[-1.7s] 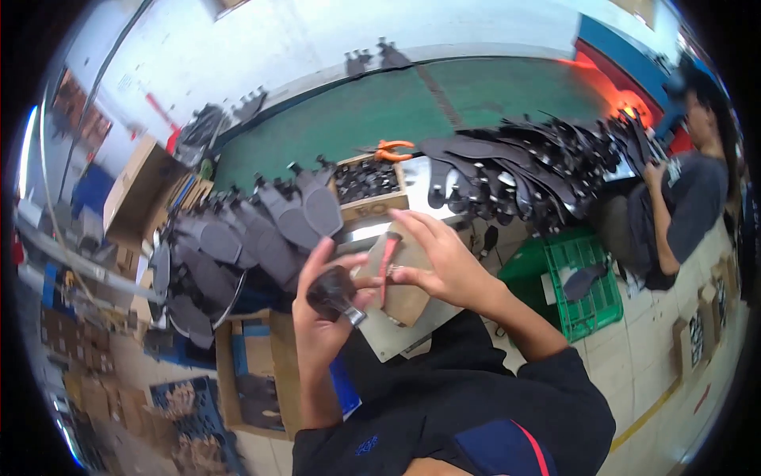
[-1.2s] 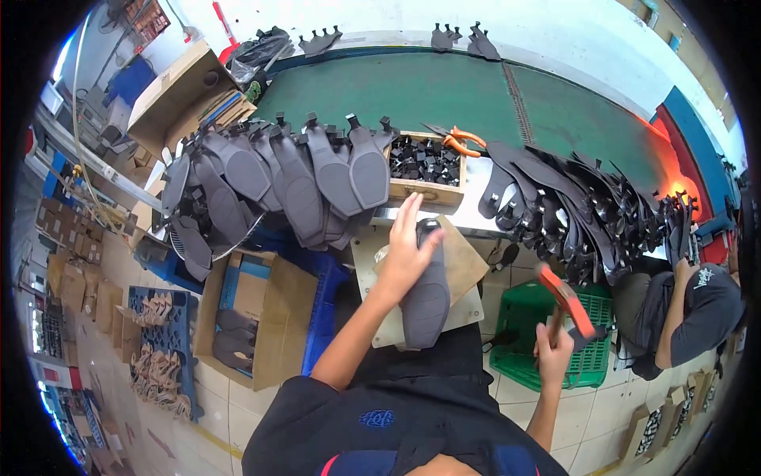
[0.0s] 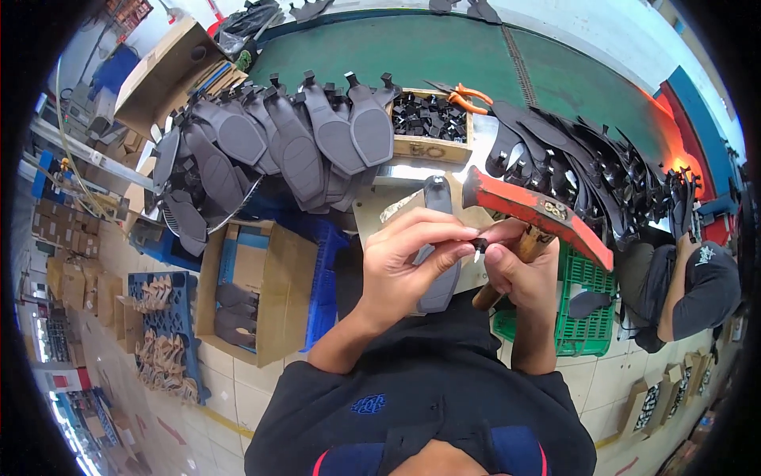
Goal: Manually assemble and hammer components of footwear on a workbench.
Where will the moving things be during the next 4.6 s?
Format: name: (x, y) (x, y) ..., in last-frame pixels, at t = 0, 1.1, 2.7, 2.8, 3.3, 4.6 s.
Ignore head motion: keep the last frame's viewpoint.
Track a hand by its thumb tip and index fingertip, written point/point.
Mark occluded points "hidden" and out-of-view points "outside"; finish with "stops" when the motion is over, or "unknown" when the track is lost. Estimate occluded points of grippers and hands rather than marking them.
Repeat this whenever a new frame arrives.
red-headed hammer with wooden handle: (531, 232) (508, 184) (513, 195) (478, 204) (485, 194) (451, 231)
dark grey heeled shoe sole: (438, 256) (439, 249) (447, 271) (447, 273) (447, 272) (442, 380)
small black heel tip: (479, 245) (472, 190) (452, 203) (451, 203) (446, 204) (469, 324)
left hand: (468, 251)/(470, 229) (446, 192)/(437, 164) (451, 215)/(447, 202) (451, 214)/(448, 202) (450, 233)/(421, 164) (459, 341)/(479, 353)
right hand: (486, 250)/(490, 208) (474, 194)/(476, 182) (509, 204)/(500, 191) (483, 216)/(484, 205) (484, 212)/(488, 205) (480, 315)/(449, 332)

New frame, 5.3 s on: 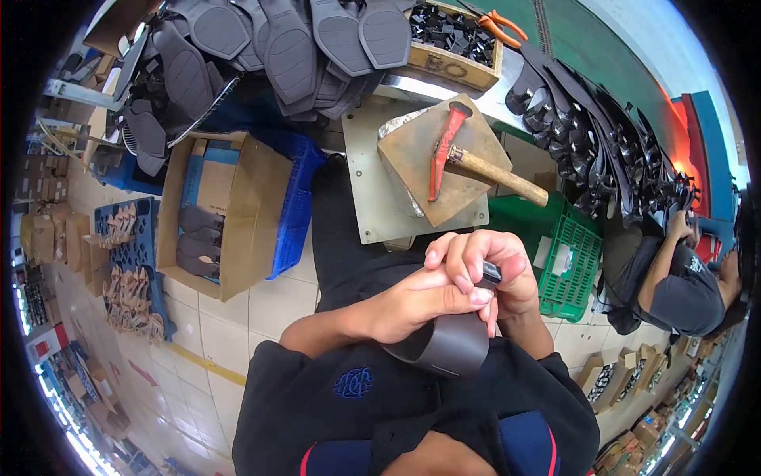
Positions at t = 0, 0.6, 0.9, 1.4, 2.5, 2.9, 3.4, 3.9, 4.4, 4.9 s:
red-headed hammer with wooden handle: (464, 159) (464, 159) (464, 159) (464, 159) (578, 247) (587, 259) (609, 182) (576, 115) (465, 98) (447, 111)
dark grey heeled shoe sole: (452, 336) (463, 271) (369, 42) (378, 13) (373, 20) stops
dark grey heeled shoe sole: hidden hidden hidden (594, 112) (462, 180) (469, 170) (469, 170) (456, 163) (455, 197) (456, 199)
small black heel tip: (490, 274) (524, 190) (469, 68) outside stops
small black heel tip: hidden hidden hidden hidden hidden hidden (534, 149) (517, 129) (454, 120) (456, 120)
left hand: (479, 292)/(487, 324) (464, 266)/(474, 222) (373, 24)/(360, 5) (378, 41)/(375, 25) (454, 118)/(449, 84) (420, 27)/(413, 26) (499, 158)/(536, 148) (478, 114)/(465, 72) (453, 131)/(452, 112) (460, 129)/(441, 117)
right hand: (532, 258)/(473, 280) (561, 196)/(520, 171) (592, 203)/(572, 192) (607, 125)/(613, 134) (553, 254)/(553, 263) (561, 258)/(551, 270) (567, 188)/(553, 170) (528, 132)/(525, 120) (467, 126)/(468, 110) (469, 135)/(465, 109)

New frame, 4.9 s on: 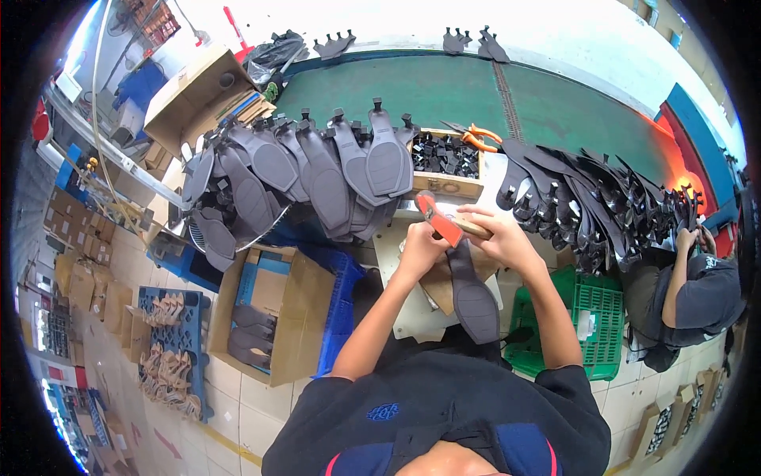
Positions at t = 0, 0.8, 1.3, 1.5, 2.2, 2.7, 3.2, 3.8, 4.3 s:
red-headed hammer with wooden handle: (449, 224) (498, 222) (533, 247) (544, 207) (460, 259) stops
dark grey heeled shoe sole: (471, 293) (473, 291) (476, 291) (471, 292) (470, 372) (477, 386) (474, 392) (607, 337) (601, 319)
small black heel tip: (459, 229) (461, 229) (462, 229) (456, 232) (481, 313) (493, 333) (494, 337) (651, 299) hidden
left hand: (463, 235)/(448, 228) (461, 238)/(462, 228) (463, 253)/(441, 208) (458, 253)/(438, 207) (480, 334)/(467, 338) (493, 351)/(508, 362) (490, 353)/(500, 366) (514, 283)/(508, 242) (511, 276)/(508, 244)
right hand: (468, 239)/(462, 219) (503, 266)/(503, 246) (524, 278)/(530, 252) (534, 256)/(536, 234) (484, 273)/(475, 250) (517, 326)/(479, 338) (510, 315)/(472, 335) (630, 328)/(625, 325) (629, 238)/(630, 250)

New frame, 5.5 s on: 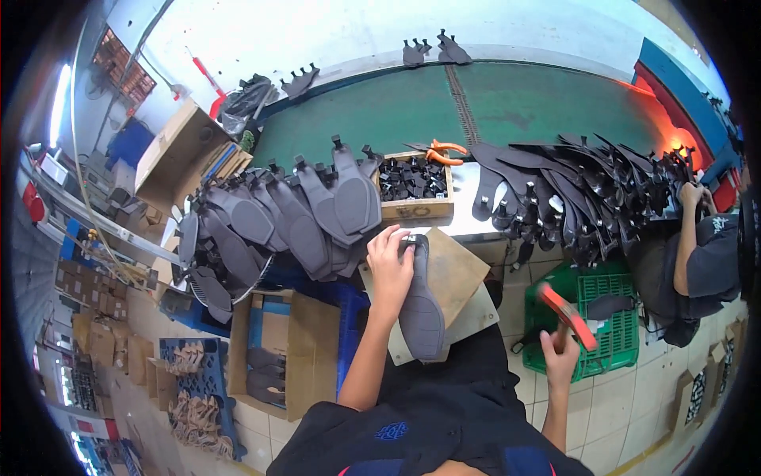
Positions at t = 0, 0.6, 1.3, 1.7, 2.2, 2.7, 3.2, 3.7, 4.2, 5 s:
red-headed hammer with wooden handle: (564, 324) (556, 322) (542, 265) (509, 206) (533, 229) (551, 265) (523, 249) (445, 216) (432, 248) (484, 243)
dark grey heeled shoe sole: (420, 305) (421, 309) (421, 309) (421, 309) (421, 309) (421, 309) (421, 309) (433, 310) (453, 318) (452, 316)
small black heel tip: hidden hidden hidden hidden (457, 247) (466, 305) (456, 295) (426, 241) (427, 247) (429, 256)
left hand: (406, 246)/(405, 231) (418, 210)/(417, 203) (407, 178)/(407, 176) (394, 168)/(385, 172) (439, 252)/(441, 250) (454, 320)/(447, 306) (446, 304)/(436, 284) (433, 253)/(424, 238) (431, 263)/(423, 251) (434, 266)/(430, 252)
right hand: (544, 332)/(548, 338) (538, 324)/(529, 336) (514, 271)/(504, 264) (471, 223)/(458, 215) (479, 246)/(470, 236) (477, 308)/(474, 290) (463, 297)/(462, 284) (436, 244)/(433, 231) (440, 262)/(430, 243) (471, 278)/(464, 253)

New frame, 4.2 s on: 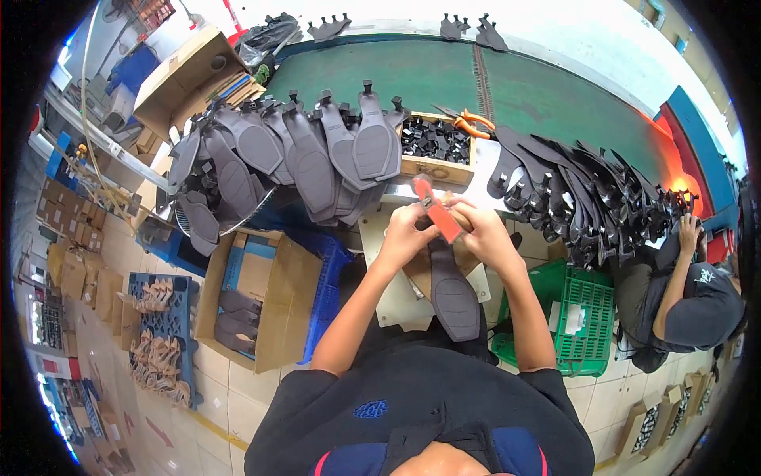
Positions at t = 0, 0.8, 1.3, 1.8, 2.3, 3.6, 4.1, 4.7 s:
red-headed hammer with wooden handle: (442, 214) (504, 218) (488, 230) (495, 210) (442, 257) (437, 253) stops
dark grey heeled shoe sole: (451, 288) (451, 286) (454, 288) (454, 288) (433, 353) (460, 290) (346, 125) (365, 130)
small black heel tip: (443, 209) (444, 220) (444, 222) (445, 224) (449, 295) hidden (348, 84) (365, 90)
left hand: (442, 228)/(435, 214) (447, 230)/(444, 216) (448, 247)/(418, 186) (439, 247)/(442, 223) (446, 314)/(457, 320) (458, 278)/(466, 254) (355, 133)/(349, 117) (403, 169)/(401, 149)
right hand: (453, 227)/(448, 207) (495, 246)/(491, 220) (487, 256)/(489, 232) (486, 247)/(489, 236) (459, 287)/(449, 264) (533, 245)/(542, 220) (597, 241)/(599, 236) (602, 202)/(599, 209)

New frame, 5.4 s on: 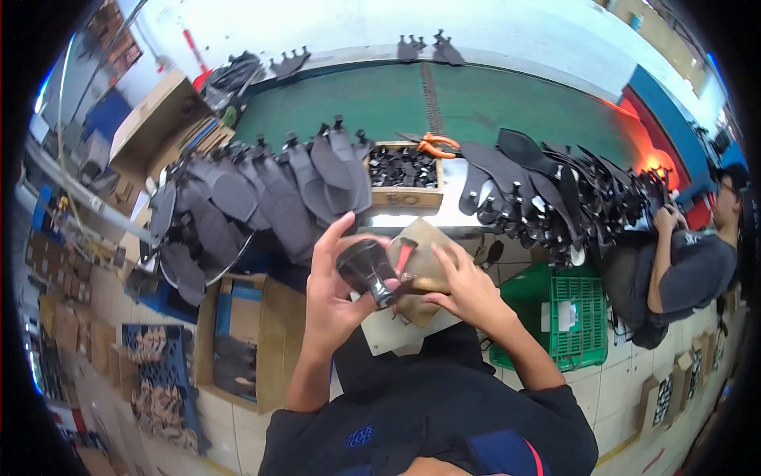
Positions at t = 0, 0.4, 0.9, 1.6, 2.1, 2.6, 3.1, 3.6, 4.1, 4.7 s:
red-headed hammer with wooden handle: (414, 278) (513, 262) (546, 310) (515, 243) (516, 264) (500, 261) (503, 266) (463, 224) (432, 229) (404, 243)
dark grey heeled shoe sole: (366, 269) (415, 290) (417, 280) (417, 280) (417, 280) (417, 280) (417, 280) (420, 286) (433, 309) (429, 314)
small black heel tip: hidden hidden hidden (464, 264) (455, 294) (444, 298) (439, 288) (427, 243) (417, 249) hidden
left hand: (394, 279)/(369, 225) (410, 240)/(399, 218) (404, 181)/(401, 176) (446, 288)/(458, 285) (445, 304)/(448, 290) (449, 305)/(424, 289) (454, 308)/(430, 295) (409, 229)/(403, 215) (416, 259)/(410, 243) (403, 260)/(402, 245)
right hand: (427, 292)/(442, 244) (510, 293)/(524, 299) (529, 315)/(531, 331) (479, 269)/(465, 258) (459, 304)/(462, 290) (453, 297)/(449, 291) (449, 296)/(448, 285) (435, 254)/(433, 244) (426, 248)/(420, 235) (424, 255)/(419, 240)

